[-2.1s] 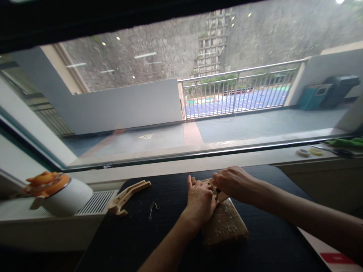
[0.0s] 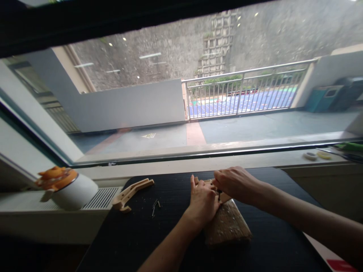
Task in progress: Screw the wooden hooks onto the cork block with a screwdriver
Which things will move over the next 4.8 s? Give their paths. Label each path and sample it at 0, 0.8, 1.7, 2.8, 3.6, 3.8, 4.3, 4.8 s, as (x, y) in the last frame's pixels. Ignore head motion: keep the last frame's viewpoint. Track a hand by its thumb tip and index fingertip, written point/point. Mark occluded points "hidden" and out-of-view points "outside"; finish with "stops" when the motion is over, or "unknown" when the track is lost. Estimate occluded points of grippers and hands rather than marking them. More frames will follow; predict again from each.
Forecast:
right hand: (218, 181)/(223, 186) (221, 181)/(226, 185) (221, 184)/(223, 186) (223, 187)/(223, 191) (221, 188)/(222, 192) (216, 183)/(220, 187) (228, 184)/(226, 188) (221, 183)/(222, 184)

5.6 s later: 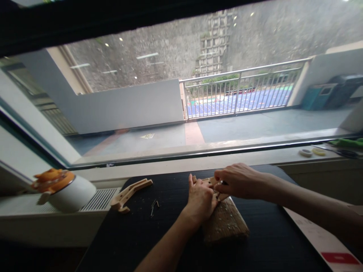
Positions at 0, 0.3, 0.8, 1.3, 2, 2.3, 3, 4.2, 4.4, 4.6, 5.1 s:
cork block with wooden hooks: (223, 216) (223, 215) (223, 217) (224, 217) (225, 221) (224, 223) (187, 185) (194, 186) stops
black-handled screwdriver: (219, 186) (220, 187) (218, 187) (216, 184) (228, 197) (226, 205) (207, 194) (216, 197) stops
left hand: (218, 198)/(216, 198) (217, 198)/(216, 198) (218, 198)/(215, 199) (218, 199)/(219, 193) (210, 200)/(202, 191) (208, 200)/(205, 196) (181, 193)/(175, 178) (193, 184)/(199, 169) stops
right hand: (219, 185)/(222, 185) (223, 185)/(224, 189) (218, 184)/(221, 187) (214, 186)/(218, 187) (228, 198)/(228, 202) (228, 201)/(223, 206) (208, 196)/(206, 192) (213, 199)/(211, 196) (213, 198)/(212, 193) (217, 199)/(213, 195) (214, 198)/(212, 193)

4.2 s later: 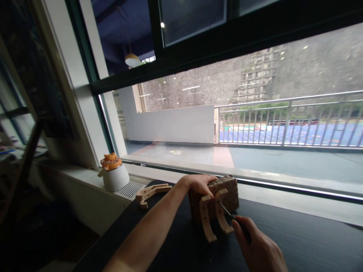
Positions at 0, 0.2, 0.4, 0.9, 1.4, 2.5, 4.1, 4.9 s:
right hand: (236, 225)/(234, 223) (236, 225)/(236, 219) (241, 227)/(236, 221) (237, 227)/(236, 221) (236, 222)/(237, 234) (244, 231)/(235, 219) (248, 230)/(243, 229) (241, 231)/(233, 227)

